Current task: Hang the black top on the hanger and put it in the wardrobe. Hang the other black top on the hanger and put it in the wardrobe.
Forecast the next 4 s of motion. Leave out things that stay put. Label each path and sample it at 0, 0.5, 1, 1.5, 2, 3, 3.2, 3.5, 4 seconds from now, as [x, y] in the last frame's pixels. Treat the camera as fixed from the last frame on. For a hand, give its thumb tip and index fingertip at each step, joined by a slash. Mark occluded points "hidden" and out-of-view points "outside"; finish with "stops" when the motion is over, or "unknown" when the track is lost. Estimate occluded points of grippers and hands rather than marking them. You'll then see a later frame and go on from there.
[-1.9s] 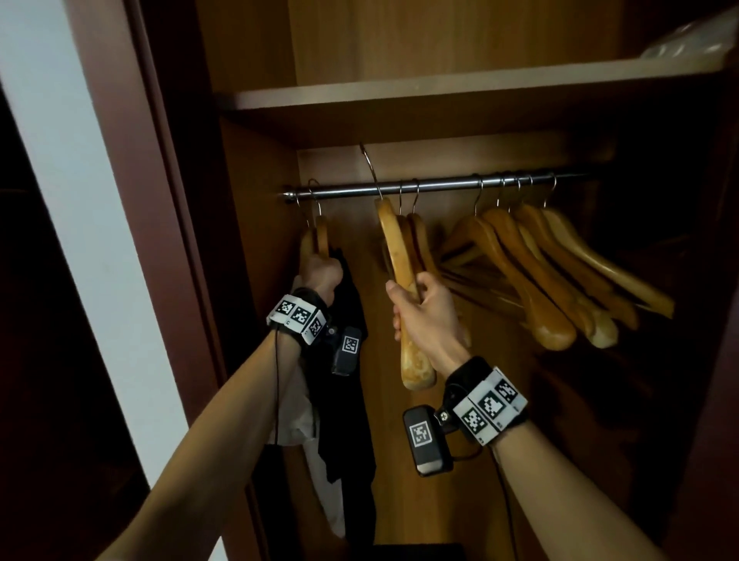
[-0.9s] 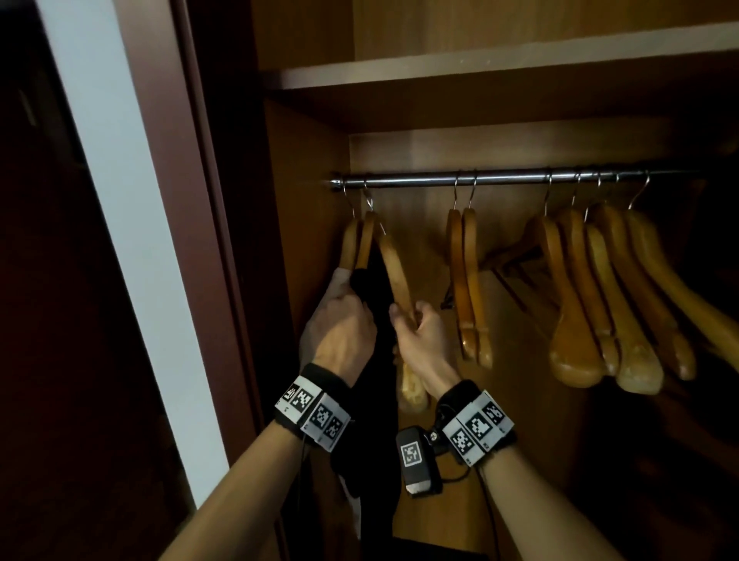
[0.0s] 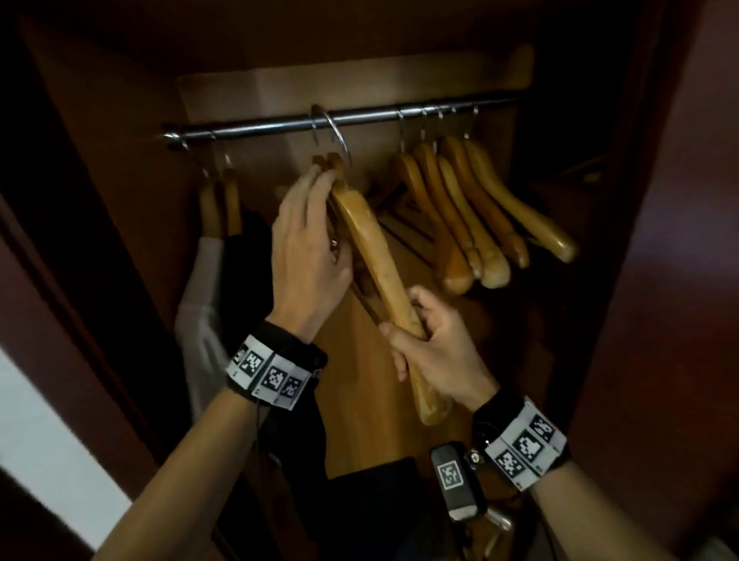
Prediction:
wooden hanger: [375, 260] outside hidden hidden hidden hidden hidden hidden hidden
left hand: [347, 241]/[327, 177] outside unknown
right hand: [385, 327]/[390, 314] outside unknown

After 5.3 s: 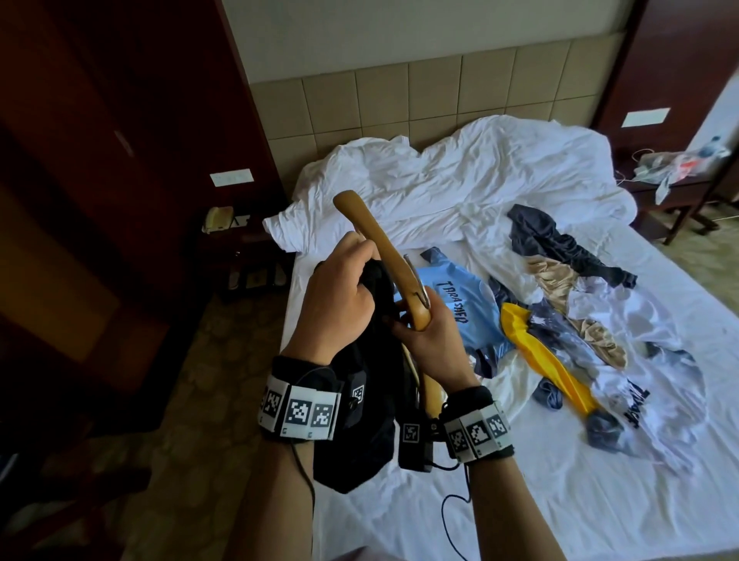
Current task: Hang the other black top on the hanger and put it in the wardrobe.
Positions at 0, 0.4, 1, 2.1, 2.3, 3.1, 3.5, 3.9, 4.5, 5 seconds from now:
wooden hanger: [406, 289] [406, 293] [482, 272] [464, 302] [446, 323] [409, 303] [435, 293] [452, 293] [468, 292] [438, 292]
black top with white lettering: [364, 387] [360, 344] [376, 356] [346, 397] [336, 411] [377, 335] [392, 323] [412, 334] [423, 323] [422, 353]
left hand: [351, 283]/[374, 276] [308, 278]/[322, 268] [285, 302]/[296, 282] [337, 320]/[334, 335] [303, 316]/[302, 316] [378, 272]/[389, 276] [369, 270]/[369, 240] [387, 261]/[375, 222] [382, 251]/[392, 228] [409, 300]/[454, 251]
right hand: [385, 321]/[399, 306] [403, 327]/[408, 311] [462, 301]/[466, 294] [472, 289]/[481, 339] [459, 307]/[468, 352] [413, 294]/[426, 334] [437, 289]/[453, 332] [458, 290]/[463, 334] [465, 284]/[485, 326] [438, 287]/[445, 325]

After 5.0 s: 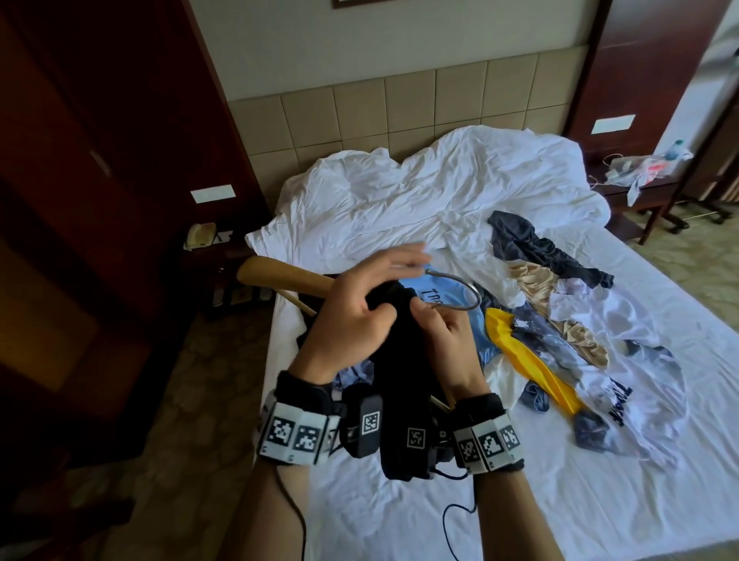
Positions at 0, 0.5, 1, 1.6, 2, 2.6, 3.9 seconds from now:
wooden hanger: [410, 303] [429, 311] [389, 314] [324, 261] [315, 266] [333, 267] [340, 290]
black top with white lettering: [398, 364] [384, 354] [399, 389] [346, 354] [323, 353] [342, 360] [376, 368]
left hand: [380, 312]/[421, 261] [316, 306]/[320, 285] [378, 319]/[394, 298] [306, 276]/[293, 260] [278, 261]/[283, 263] [308, 271]/[310, 264] [314, 301]/[307, 295]
right hand: [409, 298]/[419, 335] [414, 297]/[436, 339] [394, 299]/[424, 332] [435, 327]/[434, 322] [350, 350]/[344, 334] [352, 372]/[351, 356] [457, 312]/[464, 310]

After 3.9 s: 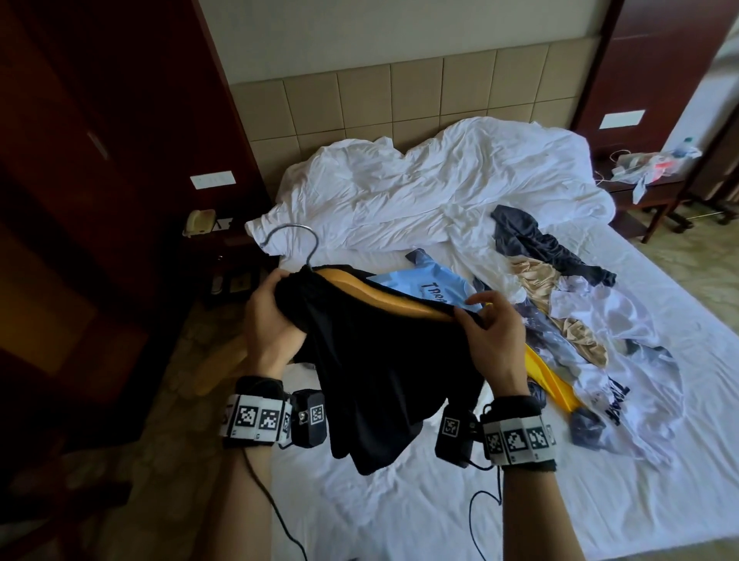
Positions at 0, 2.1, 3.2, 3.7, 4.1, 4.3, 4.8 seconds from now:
wooden hanger: [341, 283] [368, 294] [403, 341] [399, 306] [408, 315] [405, 308] [432, 296]
black top with white lettering: [375, 364] [404, 371] [421, 411] [415, 359] [417, 394] [411, 404] [408, 371]
left hand: [314, 294]/[307, 288] [324, 277]/[338, 283] [411, 357]/[417, 339] [408, 323]/[405, 303] [408, 331]/[406, 305] [399, 320]/[399, 301] [355, 310]/[385, 286]
right hand: [459, 310]/[467, 307] [491, 295]/[482, 305] [442, 272]/[428, 268] [467, 309]/[459, 328] [407, 332]/[412, 319] [400, 322]/[408, 314] [436, 300]/[444, 307]

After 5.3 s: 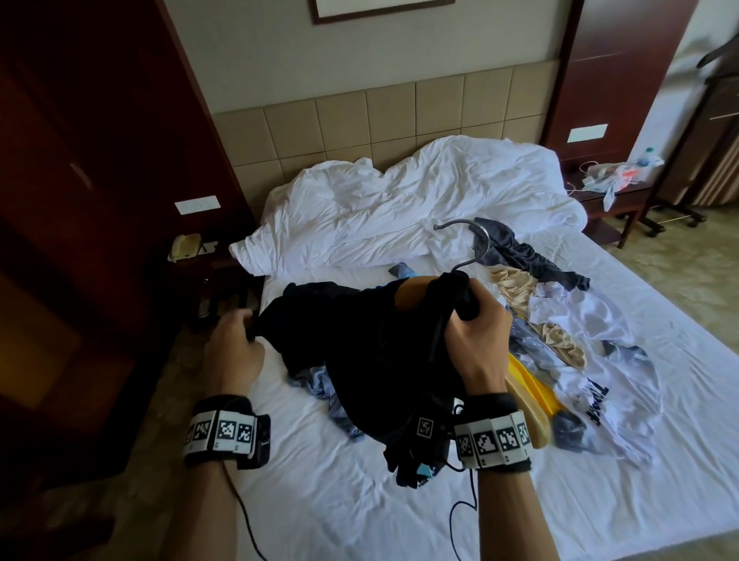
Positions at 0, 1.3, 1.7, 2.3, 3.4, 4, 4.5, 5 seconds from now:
wooden hanger: [421, 294] [387, 294] [370, 297] [265, 276] [322, 290] [392, 325] [402, 323] [382, 332]
black top with white lettering: [381, 353] [363, 374] [344, 404] [329, 405] [345, 410] [385, 422] [387, 411] [373, 426]
left hand: [247, 341]/[252, 313] [319, 281]/[323, 316] [344, 290]/[331, 319] [201, 276]/[227, 320] [277, 283]/[283, 313] [391, 340]/[360, 339] [314, 330]/[312, 351] [341, 356]/[331, 336]
right hand: [444, 289]/[451, 308] [413, 286]/[419, 315] [387, 294]/[397, 317] [476, 309]/[477, 349] [438, 310]/[442, 344] [407, 286]/[402, 303] [421, 283]/[415, 296] [396, 296]/[393, 310]

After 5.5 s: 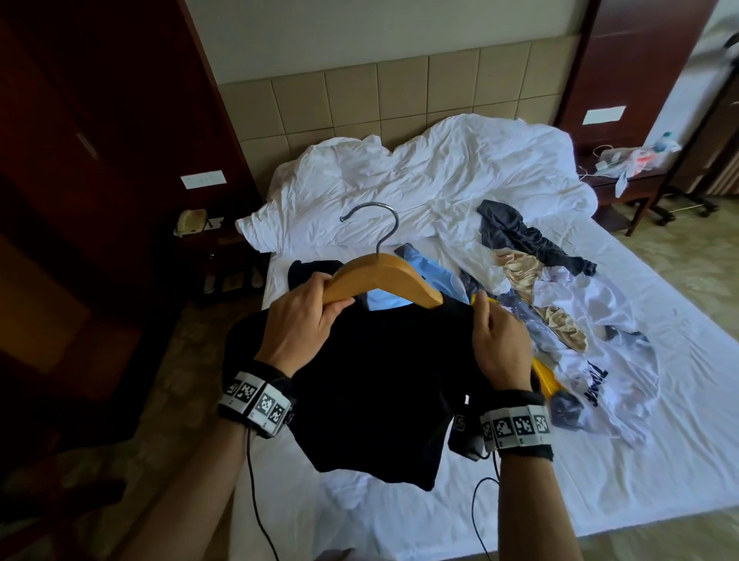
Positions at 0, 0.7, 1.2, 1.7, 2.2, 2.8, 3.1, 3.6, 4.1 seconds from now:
wooden hanger: [379, 275] [374, 269] [46, 297] hidden hidden hidden hidden hidden hidden
black top with white lettering: [375, 382] [383, 365] [158, 433] outside hidden hidden hidden hidden hidden
left hand: [350, 297]/[329, 288] [359, 297]/[346, 290] [62, 341]/outside unknown
right hand: [482, 294]/[484, 335] [368, 260]/[387, 272] outside/[19, 309] unknown

